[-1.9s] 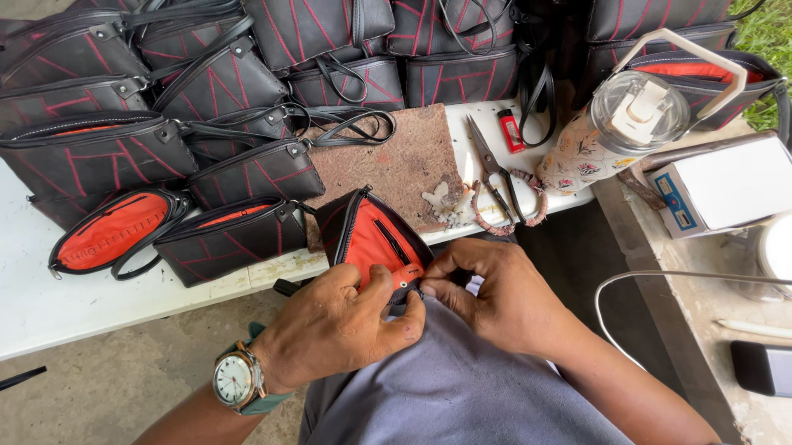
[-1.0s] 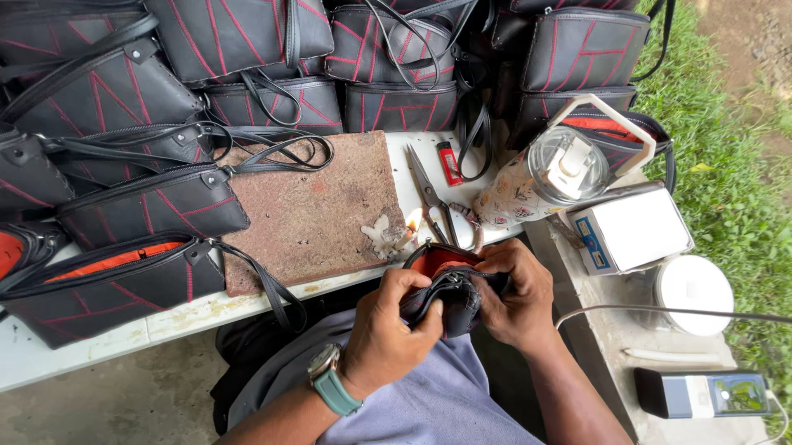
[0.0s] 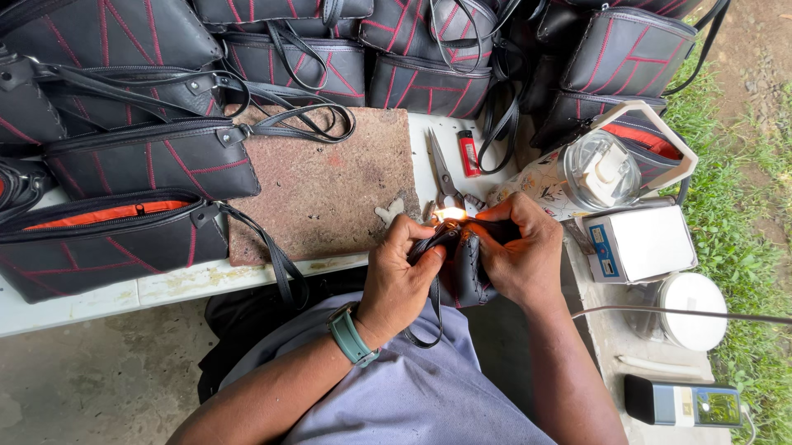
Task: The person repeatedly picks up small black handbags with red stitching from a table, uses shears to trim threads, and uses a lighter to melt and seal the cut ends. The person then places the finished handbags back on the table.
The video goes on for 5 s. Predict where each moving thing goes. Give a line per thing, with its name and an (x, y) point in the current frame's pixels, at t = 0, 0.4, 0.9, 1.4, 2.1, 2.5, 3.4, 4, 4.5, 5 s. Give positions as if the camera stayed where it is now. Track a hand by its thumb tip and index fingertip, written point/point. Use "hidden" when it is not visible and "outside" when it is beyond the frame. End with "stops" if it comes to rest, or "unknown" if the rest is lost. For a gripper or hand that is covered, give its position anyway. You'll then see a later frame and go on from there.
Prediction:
black pouch with red stitching: (464, 262) (464, 265) (463, 260) (456, 255) (457, 255) (460, 288) (392, 264) (384, 267) (365, 253) (362, 254)
left hand: (440, 247)/(434, 235) (445, 257)/(445, 251) (442, 251)/(440, 245) (441, 245)/(434, 237) (440, 243)/(432, 235) (443, 293)/(440, 280) (384, 333)/(403, 344) (375, 334)/(391, 352) (373, 316)/(370, 326) (365, 312)/(369, 314)
right hand: (474, 228)/(489, 222) (491, 242)/(497, 238) (489, 238)/(495, 242) (483, 235)/(486, 233) (484, 230)/(490, 235) (487, 278)/(514, 270) (478, 426)/(471, 338) (442, 351)/(473, 320) (401, 314)/(432, 285) (396, 314)/(409, 298)

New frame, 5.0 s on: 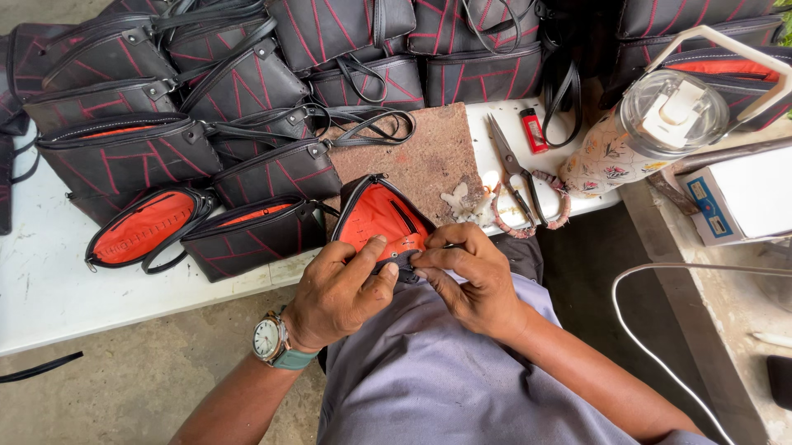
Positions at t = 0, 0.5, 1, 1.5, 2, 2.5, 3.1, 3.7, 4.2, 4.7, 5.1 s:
black pouch with red stitching: (381, 225) (384, 240) (385, 244) (482, 280) (503, 246) (501, 234) (502, 232) (503, 231) (501, 230) (501, 230) (469, 259)
left hand: (391, 272)/(388, 270) (381, 267)/(387, 258) (379, 269)/(384, 262) (460, 270)/(454, 255) (484, 238)/(477, 236) (479, 229)/(470, 225) (481, 226)/(471, 224) (482, 227)/(472, 224) (481, 224)/(471, 222) (481, 224)/(471, 219) (449, 278)/(441, 270)
right hand: (417, 273)/(421, 257) (412, 273)/(416, 250) (413, 277)/(413, 257) (495, 257)/(514, 250) (521, 218)/(530, 214) (516, 205)/(520, 201) (511, 202)/(517, 191) (525, 203)/(517, 191) (514, 202)/(516, 194) (511, 202)/(511, 192) (502, 283)/(507, 227)

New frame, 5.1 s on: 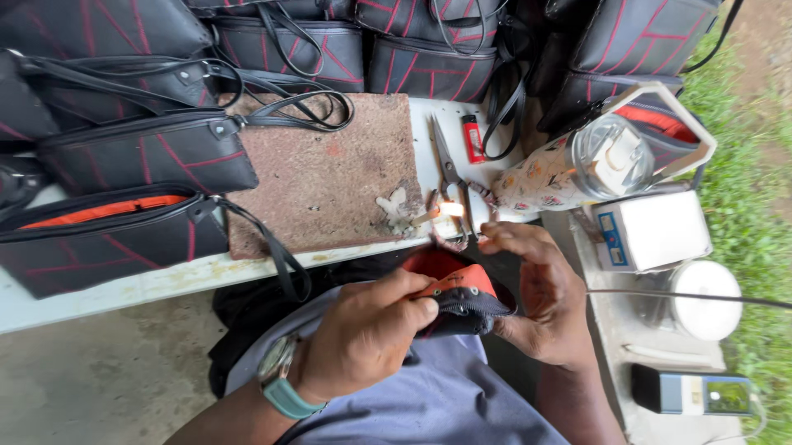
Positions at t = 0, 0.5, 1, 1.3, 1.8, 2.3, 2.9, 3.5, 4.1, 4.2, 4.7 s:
black pouch with red stitching: (455, 292) (382, 257) (365, 244) (360, 246) (354, 272) (334, 258) (358, 281) (353, 287) (379, 332) (377, 340) (367, 317)
left hand: (428, 311)/(422, 303) (391, 309)/(383, 311) (367, 302)/(370, 304) (363, 305)/(363, 315) (341, 299)/(352, 298) (340, 320)/(345, 315) (350, 322)/(362, 322) (347, 306)/(345, 315) (345, 318)/(357, 263) (341, 328)/(362, 267) (349, 330)/(361, 291)
right hand: (485, 318)/(496, 255) (462, 320)/(478, 298) (482, 297)/(522, 279) (435, 307)/(440, 256) (414, 296)/(419, 250) (406, 316)/(424, 298) (385, 331)/(414, 310) (388, 295)/(395, 284) (416, 280)/(414, 274) (409, 283)/(410, 280) (406, 242)/(369, 225)

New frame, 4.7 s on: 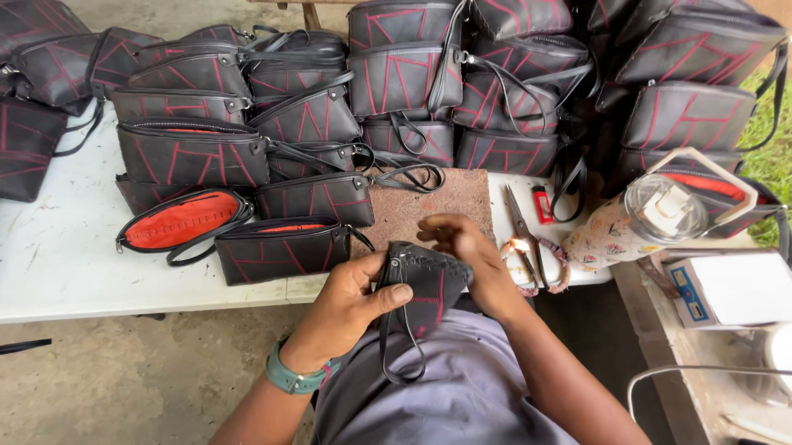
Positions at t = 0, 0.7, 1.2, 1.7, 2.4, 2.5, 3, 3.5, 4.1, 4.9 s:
black pouch with red stitching: (423, 287) (439, 270) (427, 271) (432, 272) (394, 251) (403, 256) (412, 255) (423, 222) (420, 220) (353, 170)
left hand: (410, 290)/(420, 270) (417, 267)/(420, 258) (399, 370)/(403, 286) (416, 316)/(410, 271) (395, 228)/(390, 220) (403, 239)/(392, 238) (406, 233)/(398, 244) (390, 243)/(404, 248) (373, 263)/(349, 220) (305, 222)/(276, 190)
right hand: (451, 234)/(428, 227) (454, 253)/(459, 227) (476, 210)/(466, 201) (458, 221)/(437, 224) (448, 262)/(447, 253) (442, 262)/(454, 220) (420, 259)/(424, 225) (444, 261)/(441, 229) (457, 253)/(468, 223) (390, 279)/(389, 252)

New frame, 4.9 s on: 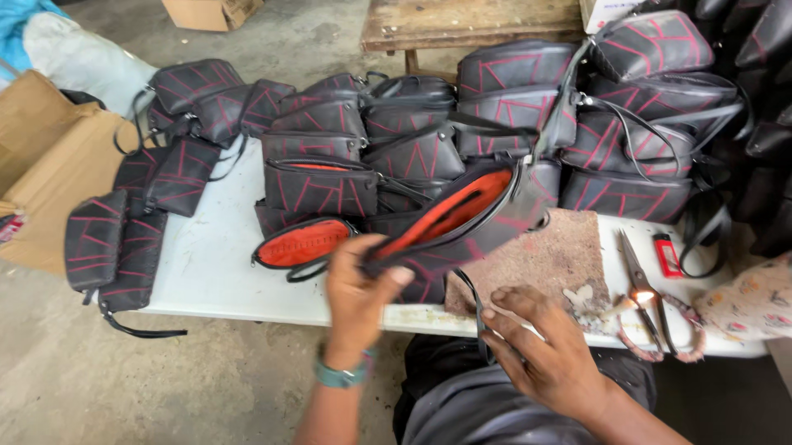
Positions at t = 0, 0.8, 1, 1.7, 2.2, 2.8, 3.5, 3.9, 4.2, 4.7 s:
black pouch with red stitching: (455, 222) (278, 203) (314, 226) (317, 237) stops
black pouch with red stitching: (95, 241) (95, 241) (95, 241) (95, 241) (88, 263) (165, 250) (141, 242) (467, 395) (547, 426) (533, 335)
shears with wrapped handles: (643, 293) (643, 293) (643, 293) (643, 293) (643, 293) (643, 293) (643, 293) (643, 293) (648, 291) (666, 312)
black pouch with red stitching: (139, 260) (139, 260) (139, 260) (139, 260) (139, 260) (217, 253) (230, 272) stops
black pouch with red stitching: (182, 176) (182, 176) (182, 176) (182, 176) (182, 176) (195, 177) (221, 178) stops
black pouch with red stitching: (140, 171) (140, 171) (140, 171) (140, 171) (140, 171) (129, 204) hidden hidden hidden hidden
left hand: (404, 267)/(381, 234) (232, 223)/(209, 195) (276, 221)/(260, 193) (153, 287)/(124, 297) (169, 285)/(73, 281) (239, 277)/(168, 264) (118, 273)/(102, 283) (404, 377)/(397, 364) (486, 435)/(526, 388) (513, 357)/(511, 339)
right hand: (484, 335)/(488, 309) (470, 343)/(467, 317) (462, 348)/(457, 323) (465, 341)/(461, 317) (504, 350)/(496, 325) (489, 358)/(481, 337) (503, 355)/(501, 337) (638, 362)/(636, 360) (647, 331)/(673, 304) (654, 341)/(680, 292)

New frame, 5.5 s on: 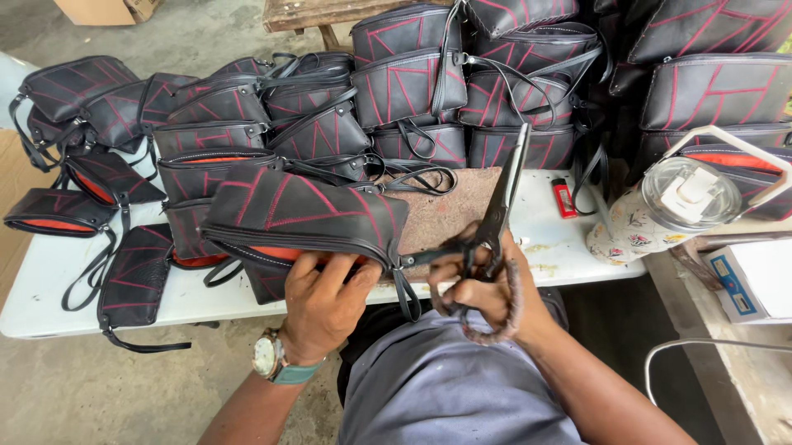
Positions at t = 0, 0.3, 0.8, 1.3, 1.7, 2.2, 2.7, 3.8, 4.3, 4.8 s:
black pouch with red stitching: (307, 220) (334, 236) (374, 333) (386, 341) (402, 348) (385, 334) (374, 322) (374, 277) (370, 277) (367, 278)
shears with wrapped handles: (493, 232) (488, 216) (444, 205) (428, 186) (417, 180) (456, 133) (517, 107) (463, 323) stops
left hand: (369, 271)/(379, 260) (380, 282)/(386, 268) (376, 315)/(386, 254) (394, 333)/(406, 281) (417, 333)/(411, 303) (392, 325)/(383, 299) (388, 315)/(385, 280) (388, 295)/(394, 258) stops
right hand: (445, 292)/(464, 238) (425, 242)/(450, 218) (388, 276)/(412, 237) (396, 229)/(405, 195) (394, 224)/(410, 197) (412, 153)/(434, 141) (477, 87)/(491, 77) (515, 325)/(454, 359) stops

